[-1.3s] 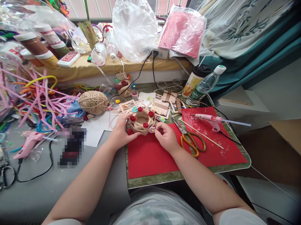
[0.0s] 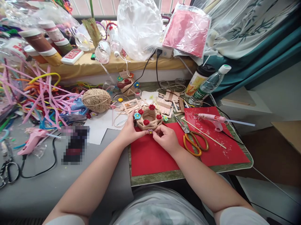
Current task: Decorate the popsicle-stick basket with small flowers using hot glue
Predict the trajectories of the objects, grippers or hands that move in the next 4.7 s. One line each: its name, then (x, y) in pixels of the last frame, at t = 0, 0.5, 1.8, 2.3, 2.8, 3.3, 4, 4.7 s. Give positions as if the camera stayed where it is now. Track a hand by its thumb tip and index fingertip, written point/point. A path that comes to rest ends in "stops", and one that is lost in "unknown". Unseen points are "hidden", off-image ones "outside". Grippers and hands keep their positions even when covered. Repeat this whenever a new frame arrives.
left hand: (148, 132)/(136, 109) (148, 132)/(135, 110) (148, 132)/(136, 109) (149, 131)/(134, 108) (148, 130)/(135, 108) (149, 129)/(135, 108) (148, 129)/(135, 109) (142, 132)/(137, 123)

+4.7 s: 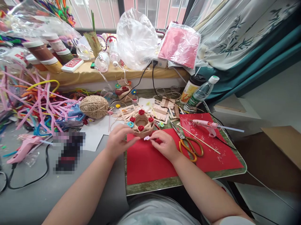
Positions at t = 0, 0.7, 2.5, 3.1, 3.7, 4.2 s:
small purple flower: (147, 138) (144, 142) (149, 151) (149, 151) (149, 151) (147, 149)
pink hot glue gun with red label: (208, 125) (208, 125) (174, 152) (174, 152) (174, 151) hidden
left hand: (138, 139)/(134, 129) (143, 144)/(146, 142) (144, 152)/(146, 152) (144, 152)/(146, 153) (144, 152)/(149, 152) (144, 151)/(144, 151)
right hand: (152, 140)/(150, 141) (150, 145)/(147, 144) (170, 157)/(171, 157) unknown

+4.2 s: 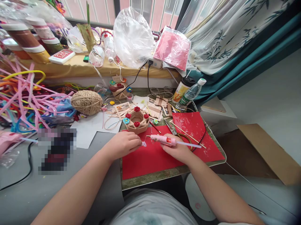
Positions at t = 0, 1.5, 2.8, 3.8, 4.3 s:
small purple flower: (143, 144) (141, 137) (143, 133) stops
pink hot glue gun with red label: hidden (156, 138) (195, 125) stops
left hand: (140, 145)/(140, 145) (139, 138)/(138, 139) (139, 135)/(139, 136) (139, 133)/(136, 134) (140, 133)/(122, 110)

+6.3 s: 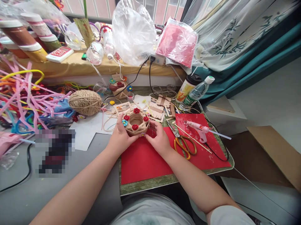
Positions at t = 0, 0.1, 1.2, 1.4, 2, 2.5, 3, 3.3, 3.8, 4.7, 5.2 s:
right hand: (145, 135)/(149, 121) (144, 134)/(149, 122) (144, 135)/(149, 122) (143, 135)/(148, 122) (143, 136)/(150, 123) (143, 136)/(149, 122) (144, 135)/(150, 122) (147, 136)/(152, 124) (145, 139)/(147, 138) (145, 137)/(151, 127) (145, 137)/(151, 128)

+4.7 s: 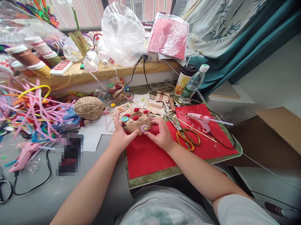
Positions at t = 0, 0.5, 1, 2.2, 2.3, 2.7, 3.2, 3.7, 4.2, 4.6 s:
small green flower: hidden hidden hidden (162, 115) (163, 114) (154, 141) (149, 140) (148, 146) (147, 139) (146, 137)
pink hot glue gun with red label: (201, 119) (201, 119) (201, 119) (201, 119) (201, 119) (201, 119) (201, 119) (201, 119) (201, 118) (208, 129)
right hand: (146, 133)/(150, 123) (146, 133)/(151, 124) (145, 134)/(150, 124) (162, 117)/(160, 114) (163, 116)/(161, 114) (153, 144)/(154, 140) (150, 144)/(148, 142) (153, 149)/(151, 144) (200, 125)/(206, 119) (198, 135)/(192, 127)

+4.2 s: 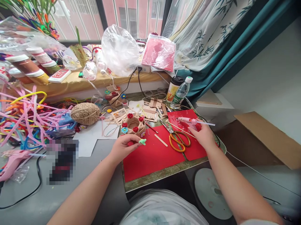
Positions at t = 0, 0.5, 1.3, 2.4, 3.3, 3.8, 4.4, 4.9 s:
small green flower: (142, 142) (141, 140) (143, 141) (142, 141) (137, 138) (139, 144) (140, 145) (138, 141)
pink hot glue gun with red label: (190, 122) (194, 130) (167, 145) (165, 146) hidden hidden (189, 122) (189, 122)
left hand: (140, 144)/(140, 143) (138, 143)/(137, 144) (138, 145)/(140, 146) (138, 144)/(139, 145) (133, 142)/(135, 141) (135, 148)/(135, 151) (137, 147)/(136, 153) (133, 146)/(134, 150)
right hand: (190, 128)/(194, 122) (186, 135)/(181, 129) (163, 148)/(163, 151) (162, 148)/(165, 151) unknown

